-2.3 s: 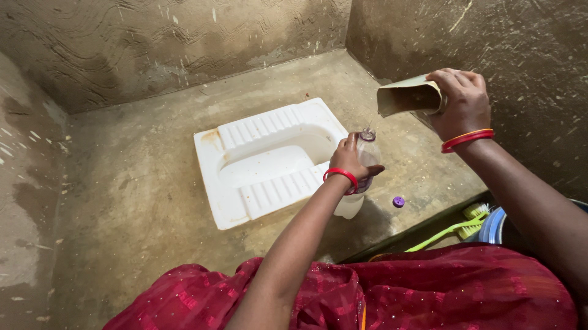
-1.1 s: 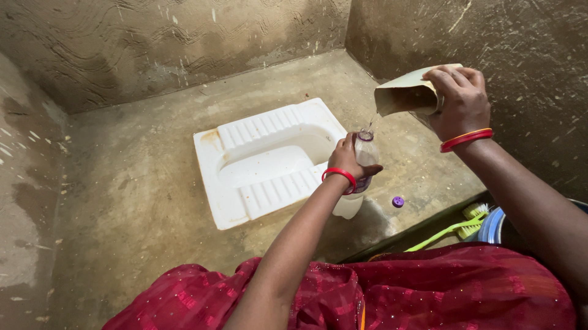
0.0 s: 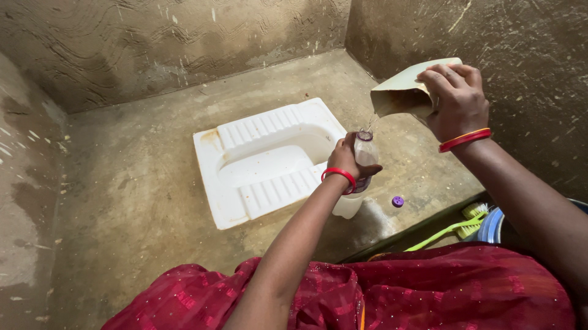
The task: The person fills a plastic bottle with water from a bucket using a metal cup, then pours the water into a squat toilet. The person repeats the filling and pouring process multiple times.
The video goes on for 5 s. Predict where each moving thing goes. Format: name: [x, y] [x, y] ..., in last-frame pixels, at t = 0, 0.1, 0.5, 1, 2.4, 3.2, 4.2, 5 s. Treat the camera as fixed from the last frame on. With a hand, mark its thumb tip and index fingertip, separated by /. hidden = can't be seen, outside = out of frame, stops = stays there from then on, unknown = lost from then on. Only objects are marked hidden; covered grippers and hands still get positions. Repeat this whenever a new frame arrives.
beige cut-off plastic container used as a cup: [410, 90] [410, 90] [408, 88] [405, 89] [427, 116] [483, 151] [568, 229] [554, 272]
clear plastic bottle: [358, 174] [358, 174] [358, 174] [358, 175] [367, 174] [383, 172] [391, 182] [396, 185]
left hand: [380, 171]/[358, 136] [381, 171]/[357, 135] [380, 170]/[358, 135] [380, 171]/[358, 135] [386, 173]/[366, 135] [398, 177]/[385, 139] [417, 189]/[412, 151] [422, 194]/[418, 157]
right hand: [414, 103]/[422, 81] [416, 104]/[422, 82] [416, 100]/[420, 84] [417, 94]/[413, 88] [435, 132]/[450, 95] [493, 172]/[509, 133] [575, 232]/outside [550, 256]/[553, 241]

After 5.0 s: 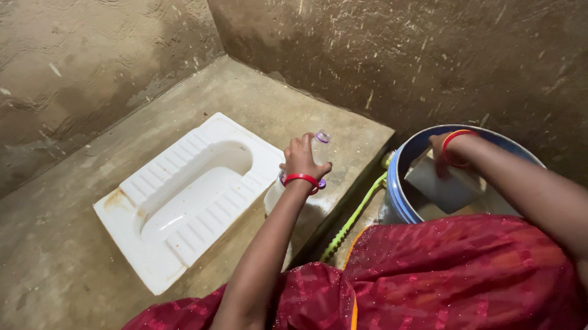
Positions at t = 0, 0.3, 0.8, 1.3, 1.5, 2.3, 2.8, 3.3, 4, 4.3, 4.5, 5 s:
beige cut-off plastic container used as a cup: [443, 183] [439, 190] [436, 197] [440, 207] [442, 213] [431, 221] [435, 207] [439, 185] [454, 149] [440, 135] [414, 131] [360, 120]
left hand: [329, 167]/[313, 138] [327, 168]/[310, 138] [327, 167]/[309, 137] [329, 167]/[310, 137] [328, 168]/[310, 137] [328, 169]/[309, 138] [330, 166]/[309, 136] [326, 164]/[304, 134] [327, 164]/[306, 133] [326, 163]/[304, 134] [324, 163]/[301, 134] [317, 161]/[289, 133]
right hand: [434, 173]/[434, 160] [425, 174]/[429, 167] [420, 175]/[428, 176] [414, 178]/[423, 186] [410, 183]/[426, 190] [413, 203]/[412, 208] [443, 199]/[438, 196] [462, 183]/[459, 175] [491, 144]/[494, 135] [475, 132]/[485, 117] [453, 129]/[464, 114] [384, 119]/[403, 104]

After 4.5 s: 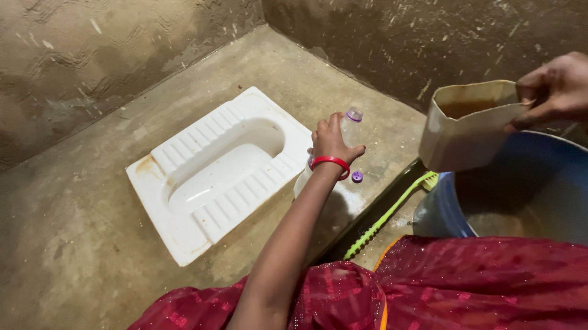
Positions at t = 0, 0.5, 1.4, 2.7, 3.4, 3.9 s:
beige cut-off plastic container used as a cup: [469, 126] [409, 108] [359, 83] [324, 75] [328, 67] [325, 63]
clear plastic bottle: [334, 152] [330, 150] [320, 151] [308, 153] stops
left hand: [362, 150]/[341, 116] [354, 147]/[328, 114] [339, 145]/[309, 114] [326, 140]/[291, 116] stops
right hand: [518, 128]/[536, 112] [438, 109]/[464, 93] [373, 85]/[392, 70] [338, 76]/[355, 63] [346, 66]/[362, 58] [342, 64]/[358, 54]

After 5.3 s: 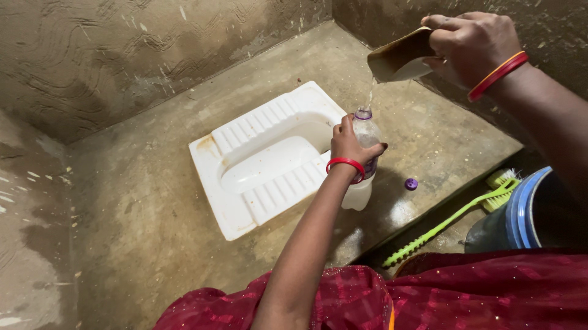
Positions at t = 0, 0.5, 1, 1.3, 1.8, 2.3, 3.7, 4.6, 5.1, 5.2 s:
beige cut-off plastic container used as a cup: [402, 56] [402, 53] [402, 50] [400, 48] [398, 47] [396, 45] [389, 44] [385, 45] [382, 49] [382, 56]
right hand: [425, 59]/[442, 48] [424, 52]/[440, 46] [423, 48]/[440, 45] [423, 53]/[439, 46] [425, 52]/[433, 48] [421, 44]/[436, 50] [401, 62]/[408, 57] [403, 68]/[411, 68] [396, 76]/[395, 63] [401, 67]/[411, 68]

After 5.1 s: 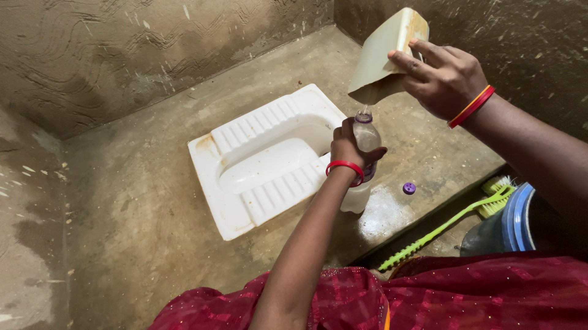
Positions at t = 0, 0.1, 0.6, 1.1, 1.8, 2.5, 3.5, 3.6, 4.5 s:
beige cut-off plastic container used as a cup: [386, 55] [385, 62] [426, 110] [442, 141] [446, 144] [447, 148] [451, 142] stops
right hand: [398, 82]/[398, 69] [404, 74]/[413, 75] [435, 113]/[454, 101] [458, 140]/[467, 132] [463, 147]/[473, 140] [467, 160]/[475, 145] [408, 193]/[394, 171] [407, 197]/[394, 175] [391, 179]/[392, 172]

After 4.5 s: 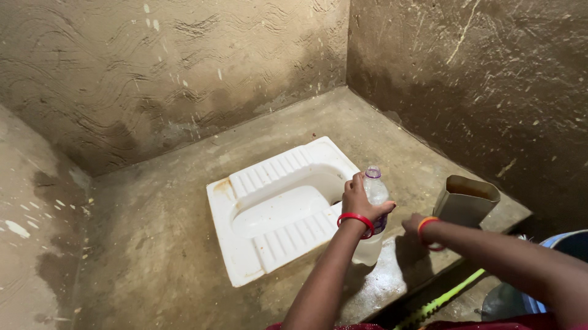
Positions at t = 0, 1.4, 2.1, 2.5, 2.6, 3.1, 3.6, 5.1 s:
clear plastic bottle: [371, 216] [370, 216] [367, 224] stops
purple bottle cap: hidden [366, 165] [362, 175] [361, 175] [363, 175] [360, 178] stops
left hand: [393, 205]/[362, 174] [393, 204]/[359, 174] [383, 196]/[359, 180] [383, 199]/[357, 179] [385, 200]/[357, 179] [384, 203]/[353, 179] [382, 203]/[355, 181] [387, 203]/[355, 180]
right hand: [406, 235]/[408, 228] [360, 174]/[360, 164] [359, 185]/[357, 171] [348, 186]/[363, 171] [350, 186]/[365, 172] [355, 185]/[369, 172] [353, 192]/[365, 176] [356, 186]/[363, 169]

